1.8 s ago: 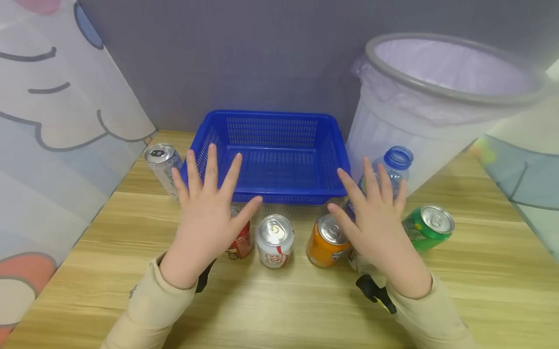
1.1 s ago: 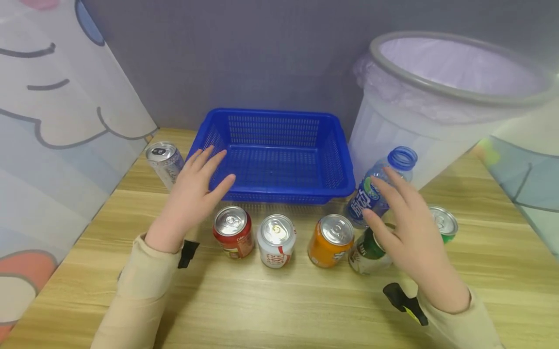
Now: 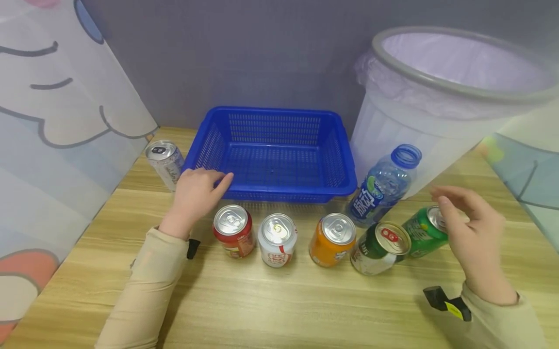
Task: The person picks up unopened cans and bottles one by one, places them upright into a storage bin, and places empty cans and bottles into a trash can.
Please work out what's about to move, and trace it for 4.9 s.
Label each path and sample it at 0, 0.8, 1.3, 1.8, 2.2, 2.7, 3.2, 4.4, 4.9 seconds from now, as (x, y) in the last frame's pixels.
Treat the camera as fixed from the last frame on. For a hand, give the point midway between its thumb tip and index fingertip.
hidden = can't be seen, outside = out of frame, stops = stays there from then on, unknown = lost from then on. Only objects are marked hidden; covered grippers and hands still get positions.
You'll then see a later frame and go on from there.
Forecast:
green Sprite can: (428, 232) (428, 232) (428, 232) (431, 230) (431, 229) (430, 229) (429, 229) (436, 228) (441, 222)
right hand: (445, 194) (451, 195) (438, 211) (436, 224) (431, 225) (429, 223) (431, 223) (439, 218) (448, 212)

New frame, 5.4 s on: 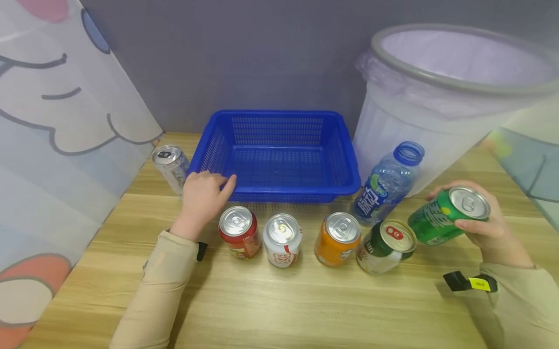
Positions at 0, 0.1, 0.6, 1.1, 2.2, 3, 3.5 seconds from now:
green Sprite can: (447, 215) (449, 215) (459, 212) (463, 211) (432, 195) (378, 174) hidden
right hand: (455, 208) (457, 207) (466, 204) (471, 207) (434, 189) (370, 162) unknown

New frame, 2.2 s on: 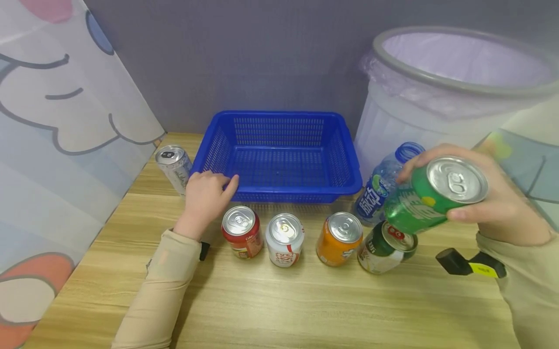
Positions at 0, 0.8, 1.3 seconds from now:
green Sprite can: (434, 195) (380, 174) hidden
right hand: (436, 189) (372, 162) unknown

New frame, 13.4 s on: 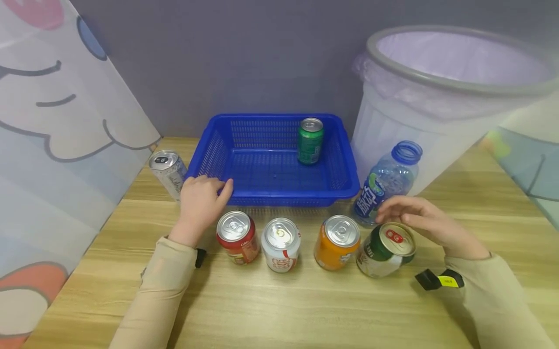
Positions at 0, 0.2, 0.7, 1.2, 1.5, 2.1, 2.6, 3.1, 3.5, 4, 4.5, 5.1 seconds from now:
right hand: (393, 216) (396, 220) (401, 239) (397, 249) (393, 251) (389, 253) (386, 251) (383, 248) (383, 247) (381, 244) (381, 239) (385, 233)

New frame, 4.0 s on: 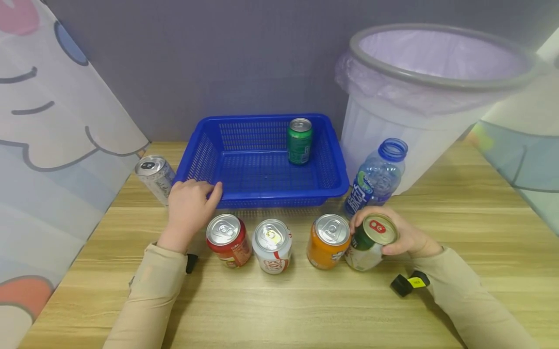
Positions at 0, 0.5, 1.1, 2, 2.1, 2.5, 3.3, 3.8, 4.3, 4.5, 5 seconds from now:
green and white can with gold lid: (370, 242) (370, 241) (376, 239) (385, 230) (386, 230) (389, 225) (385, 206) (374, 190) (354, 175) (345, 171) hidden
right hand: (371, 241) (370, 236) (374, 230) (384, 223) (384, 223) (388, 218) (380, 198) (367, 177) (348, 156) (339, 151) unknown

